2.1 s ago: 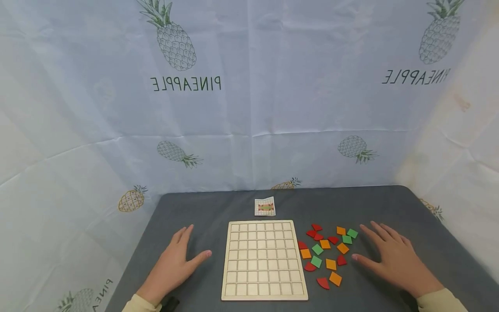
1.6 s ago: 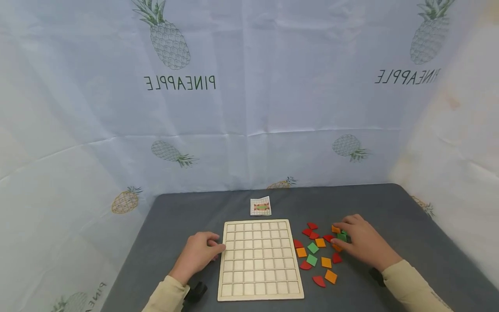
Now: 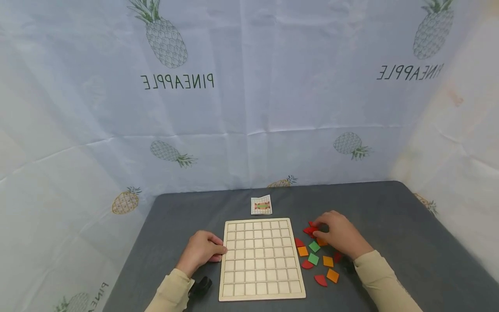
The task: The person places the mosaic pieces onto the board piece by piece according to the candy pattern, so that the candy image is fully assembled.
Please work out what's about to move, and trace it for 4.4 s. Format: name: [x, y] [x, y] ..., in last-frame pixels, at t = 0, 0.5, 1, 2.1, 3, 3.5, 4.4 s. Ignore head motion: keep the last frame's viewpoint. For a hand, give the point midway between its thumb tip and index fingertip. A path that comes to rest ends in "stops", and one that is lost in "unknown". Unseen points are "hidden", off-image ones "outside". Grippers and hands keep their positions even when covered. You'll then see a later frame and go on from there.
red quarter-circle tile: [314, 229] [293, 235] [289, 239] stops
right hand: [314, 235] [293, 240] [290, 244] [285, 247] [296, 241] [331, 243] [338, 250]

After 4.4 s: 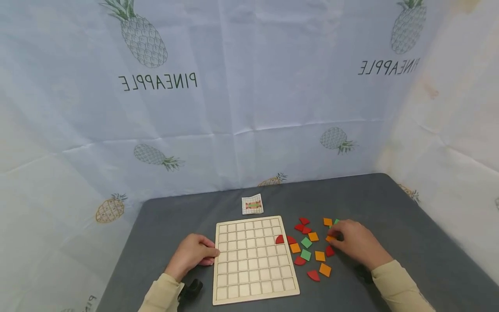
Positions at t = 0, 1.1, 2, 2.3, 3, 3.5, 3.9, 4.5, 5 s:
orange square tile: [330, 238] [311, 235] [282, 248] stops
right hand: [330, 245] [311, 241] [282, 252] [281, 253] [280, 253] [289, 251] [308, 264] [314, 281] [314, 281]

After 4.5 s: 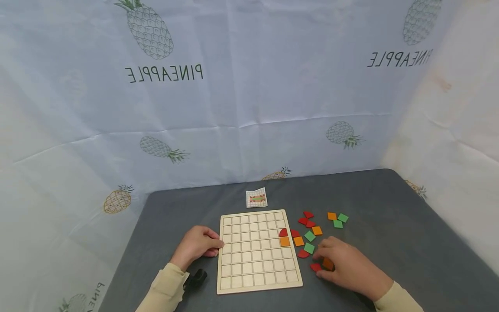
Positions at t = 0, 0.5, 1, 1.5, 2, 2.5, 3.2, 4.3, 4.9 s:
red quarter-circle tile: [317, 268] [316, 266] [293, 252] [288, 251] stops
red quarter-circle tile: [308, 215] [308, 215] [308, 215] [308, 215] [308, 215] [308, 215] [308, 215] [305, 213] [281, 221]
right hand: [317, 275] [317, 275] [295, 260] [290, 258] [290, 257] [289, 258] [305, 221] [307, 218] [280, 227]

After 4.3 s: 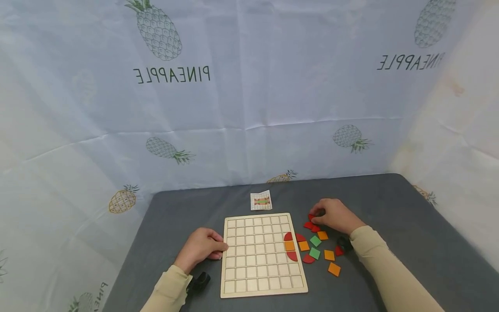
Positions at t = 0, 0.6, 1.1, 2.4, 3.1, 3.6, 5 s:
red quarter-circle tile: [311, 217] [287, 225] [278, 236] stops
green square tile: [350, 223] [350, 223] [350, 223] [350, 223] [350, 223] [349, 221] [284, 239]
right hand: [312, 221] [285, 230] [278, 241] [298, 229] [353, 227] [354, 227] [286, 245]

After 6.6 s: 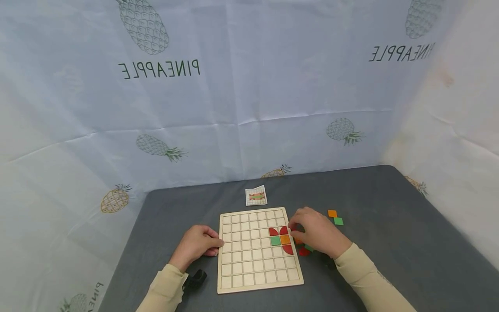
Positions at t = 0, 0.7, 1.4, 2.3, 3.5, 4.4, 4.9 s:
red quarter-circle tile: [311, 222] [311, 222] [311, 222] [311, 221] [280, 248] [277, 251] [276, 251]
right hand: [292, 237] [327, 246] [335, 247] [312, 227] [281, 254] stops

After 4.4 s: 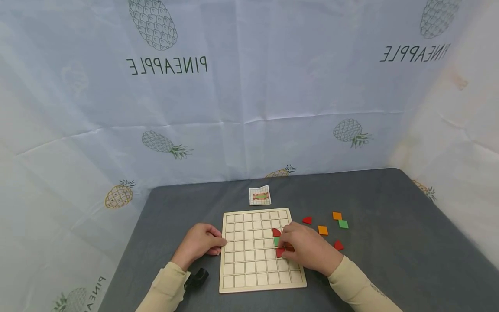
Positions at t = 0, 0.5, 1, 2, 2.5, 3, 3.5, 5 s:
green square tile: [343, 224] [343, 224] [343, 224] [344, 224] [333, 223] [292, 227] [273, 239] [269, 244]
right hand: [282, 257] [281, 257] [317, 235] [347, 229] [337, 228] [294, 231] [273, 243] [300, 239]

